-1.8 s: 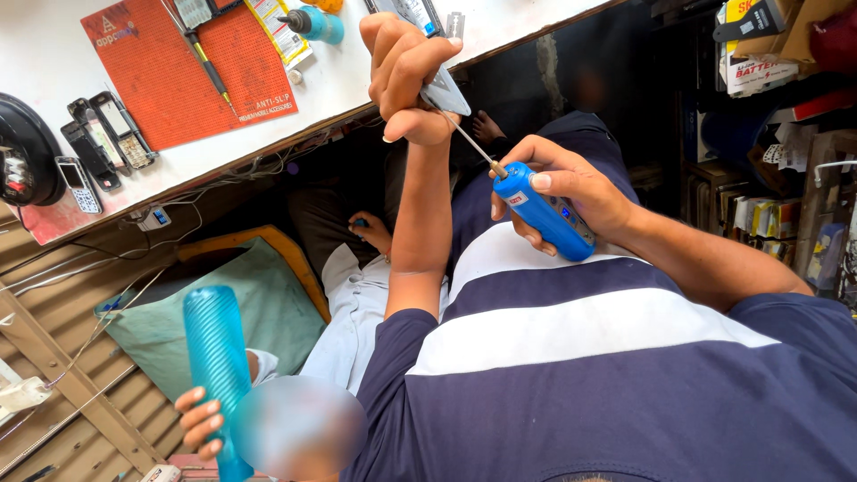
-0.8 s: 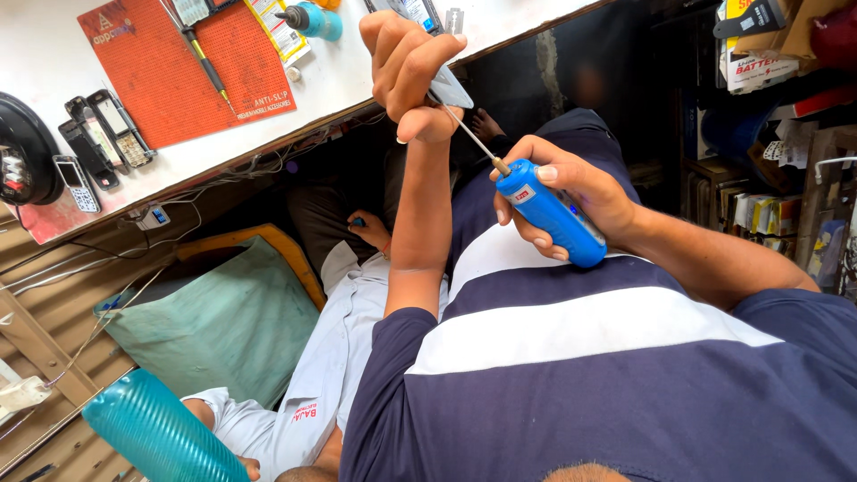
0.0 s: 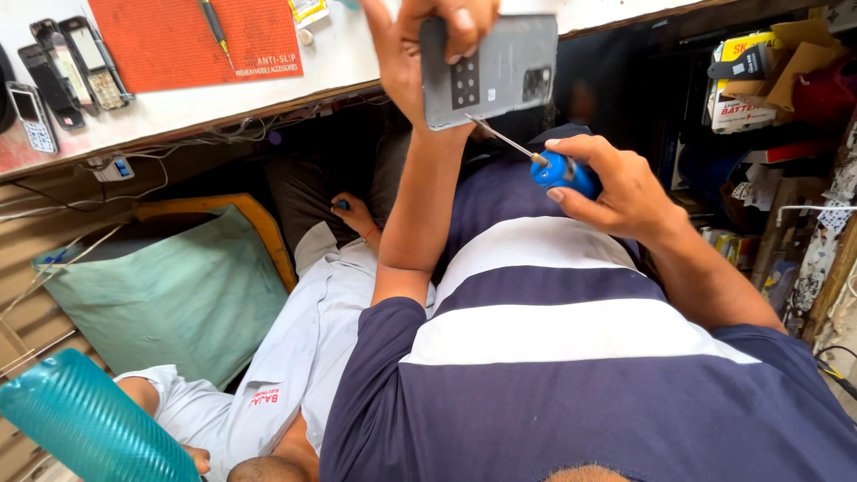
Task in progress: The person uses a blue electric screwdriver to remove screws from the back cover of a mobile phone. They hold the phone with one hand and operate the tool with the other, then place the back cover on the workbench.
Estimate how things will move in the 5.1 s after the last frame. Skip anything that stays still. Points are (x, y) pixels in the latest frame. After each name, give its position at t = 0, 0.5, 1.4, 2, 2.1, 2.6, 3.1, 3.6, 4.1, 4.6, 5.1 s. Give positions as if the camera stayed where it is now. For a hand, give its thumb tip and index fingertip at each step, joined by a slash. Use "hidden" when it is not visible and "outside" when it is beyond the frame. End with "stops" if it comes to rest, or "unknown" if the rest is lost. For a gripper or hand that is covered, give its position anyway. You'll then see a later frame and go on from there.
blue electric screwdriver: (558, 171) (555, 170) (546, 165) (550, 157) (553, 154) (556, 147) (554, 151) (563, 128) (555, 139) (562, 131) (562, 124)
grey phone back cover: (489, 70) (502, 86) (507, 85) (511, 83) (511, 84) (517, 87) (514, 89) (515, 89) (510, 92) (511, 93) (516, 96)
left hand: (357, 0)/(465, 38) outside/(503, 31) outside/(519, 36) outside/(522, 35) outside/(525, 36) outside/(528, 41) outside/(523, 39) outside/(527, 39) outside/(519, 38) outside/(521, 38) outside/(528, 39)
right hand: (552, 194)/(554, 144) (549, 193)/(549, 141) (539, 186)/(541, 133) (543, 174)/(550, 123) (542, 172)/(549, 123) (545, 163)/(554, 113) (545, 167)/(552, 116) (551, 146)/(565, 98) (548, 152)/(559, 104) (551, 144)/(566, 99) (551, 138)/(567, 93)

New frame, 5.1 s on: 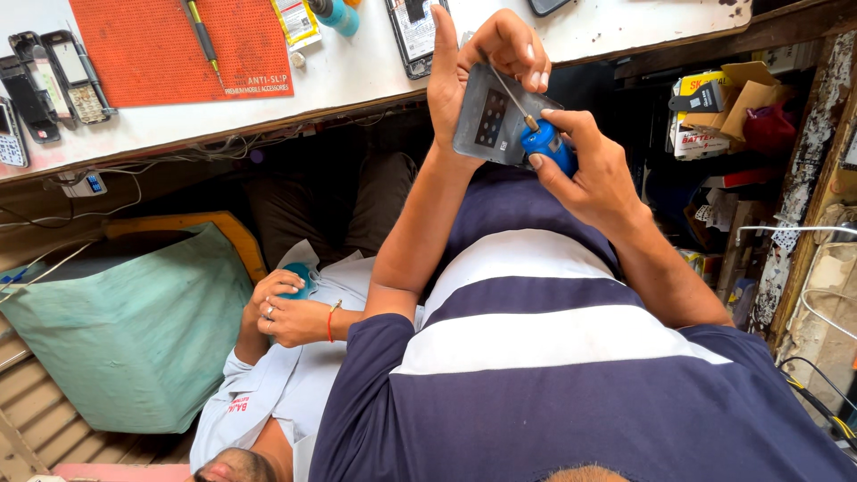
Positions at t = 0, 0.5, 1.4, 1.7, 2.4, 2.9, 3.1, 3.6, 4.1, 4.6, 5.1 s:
blue electric screwdriver: (545, 145) (547, 156) (551, 189) (545, 189) (535, 190) (572, 191) (571, 194) (560, 192) (572, 174) (547, 164) (530, 186)
grey phone back cover: (506, 116) (493, 110) (475, 111) (475, 111) (479, 112) (453, 111) (452, 110) (458, 106) (466, 114) (473, 77) (412, 73)
left hand: (429, 14)/(517, 66) (377, 23)/(471, 40) (376, 16)/(419, 77) (372, 21)/(435, 62) (375, 20)/(446, 62) (336, 20)/(407, 64) (337, 21)/(404, 63) (362, 21)/(408, 66) (405, 15)/(423, 60) (436, 50)/(495, 46) (369, 52)/(422, 44)
right hand: (535, 157)/(549, 116) (538, 172)/(556, 129) (539, 210)/(544, 164) (535, 211)/(537, 165) (528, 212)/(530, 167) (560, 212)/(569, 166) (559, 213)/(567, 170) (550, 211)/(554, 169) (574, 170)/(574, 133) (565, 136)/(545, 120) (520, 200)/(526, 156)

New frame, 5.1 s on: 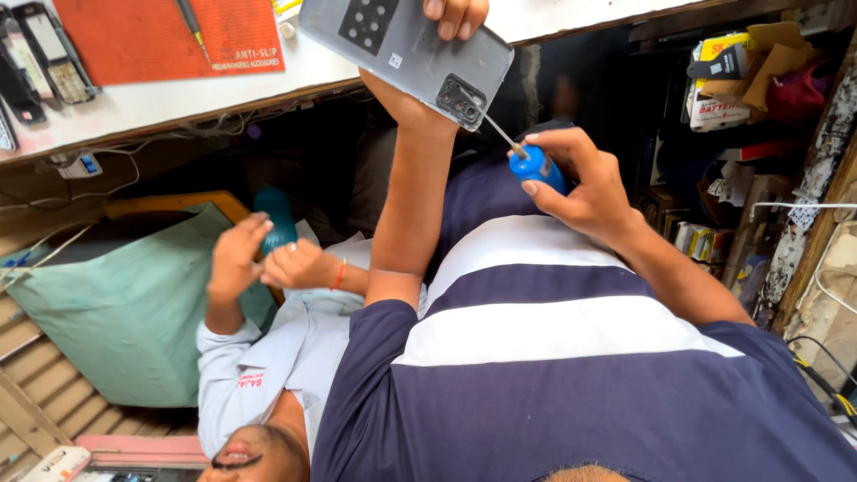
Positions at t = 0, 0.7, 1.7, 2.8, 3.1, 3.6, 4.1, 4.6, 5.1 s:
blue electric screwdriver: (534, 167) (542, 173) (537, 174) (571, 209) (571, 211) (567, 211) stops
left hand: (358, 24)/(415, 14) (367, 7)/(424, 11) (359, 9)/(420, 8) (318, 87)/(421, 13) (332, 92)/(432, 20) (338, 88)/(433, 23) (336, 89)/(427, 22) (339, 93)/(431, 27) (336, 85)/(418, 20)
right hand: (524, 183)/(531, 136) (533, 189)/(539, 145) (529, 193)/(534, 148) (565, 204)/(535, 164) (563, 202)/(535, 163) (561, 204)/(532, 167) stops

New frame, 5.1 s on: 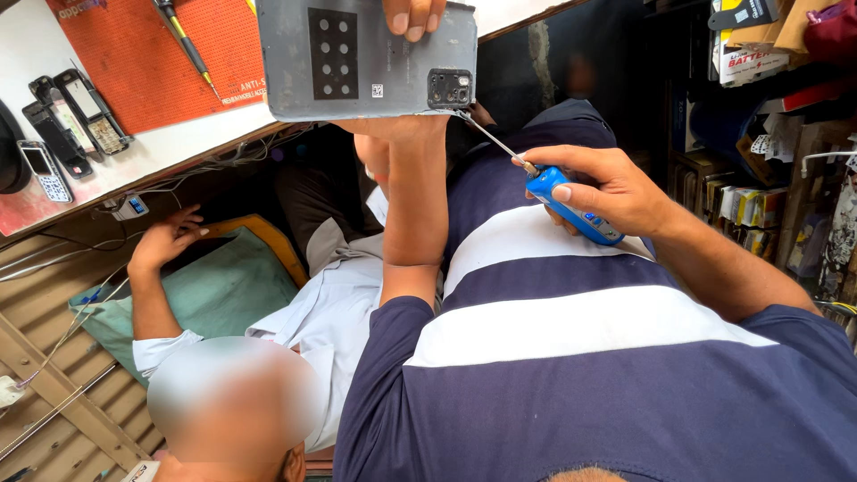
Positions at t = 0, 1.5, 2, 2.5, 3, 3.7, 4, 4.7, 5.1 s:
blue electric screwdriver: (564, 201) (560, 200) (556, 202) (555, 202) (549, 201) (551, 203) (549, 201) (546, 202) (542, 203)
grey phone back cover: (367, 51) (370, 49) (375, 52) (380, 52) (393, 55) (394, 48) (399, 44) (415, 44) (414, 46)
left hand: (310, 107)/(375, 31) (308, 92)/(376, 18) (300, 72)/(366, 3) (308, 70)/(373, 9) (318, 62)/outside (331, 51)/outside (328, 59)/outside (342, 29)/outside (348, 32)/outside
right hand: (557, 192)/(526, 160) (548, 193)/(521, 160) (546, 193)/(516, 162) (545, 192)/(516, 162) (541, 193)/(510, 164) (540, 197)/(519, 170) (537, 200)/(516, 174) stops

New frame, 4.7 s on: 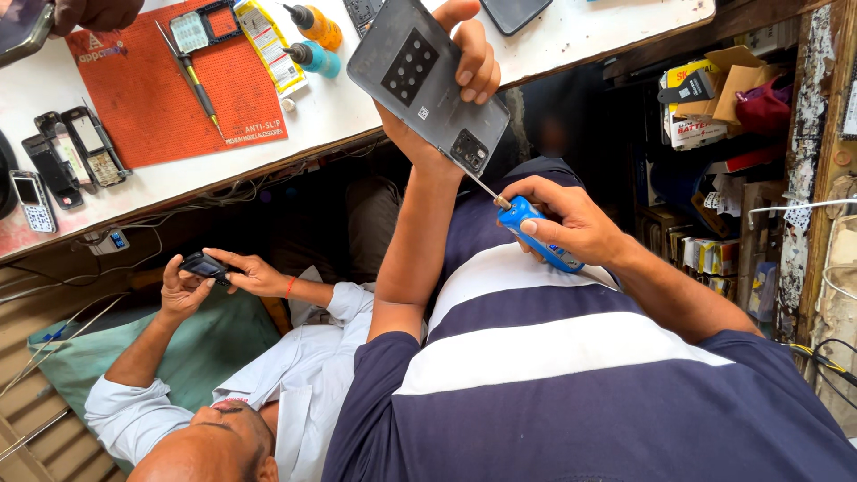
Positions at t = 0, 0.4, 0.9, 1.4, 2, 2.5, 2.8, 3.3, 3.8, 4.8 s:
blue electric screwdriver: (534, 230) (530, 230) (536, 225) (580, 197) (610, 204) (532, 193) (526, 196) (533, 190) (535, 194) (530, 203)
grey phone back cover: (428, 86) (425, 89) (415, 88) (448, 91) outside outside stops
left hand: (364, 71)/(471, 9) (367, 74)/(465, 7) (361, 79)/(441, 14) (438, 107)/(429, 96) (478, 36)/(512, 11) (529, 99)/(543, 89) (541, 114)/(543, 113) (558, 116)/(554, 116) (559, 120)/(555, 123) (554, 124)/(553, 123)
right hand: (523, 225)/(504, 203) (524, 229)/(504, 204) (531, 220)/(512, 193) (586, 183)/(568, 151) (631, 184)/(610, 152) (543, 175)/(535, 141) (581, 121)/(576, 100) (575, 86)/(564, 80) (581, 81)/(570, 70) (577, 67)/(563, 70)

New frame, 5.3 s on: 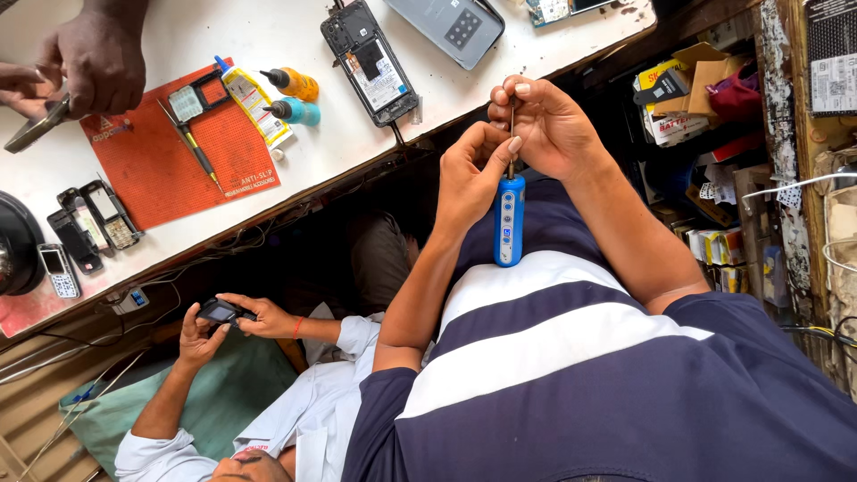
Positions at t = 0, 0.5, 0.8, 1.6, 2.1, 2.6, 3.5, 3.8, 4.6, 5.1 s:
blue electric screwdriver: (509, 214) (510, 218) (509, 219) (511, 222) (509, 221) (511, 220) (511, 221) (512, 221) (537, 221) (507, 213)
left hand: (516, 141)/(510, 150) (522, 152)/(519, 159) (522, 152)/(519, 159) (528, 151)/(525, 158) (522, 152)/(517, 160) (526, 154)/(521, 162) (526, 154)/(520, 163) (529, 153)/(522, 161) (551, 153)/(548, 158) (508, 149)/(504, 157)
right hand: (525, 89)/(516, 93) (596, 50)/(587, 61) (554, 96)/(551, 95) (543, 99)/(550, 87) (558, 77)/(554, 73) (543, 117)/(531, 102) (539, 103)/(548, 84) (545, 107)/(542, 86) (547, 63)/(556, 47) (564, 115)/(569, 127)

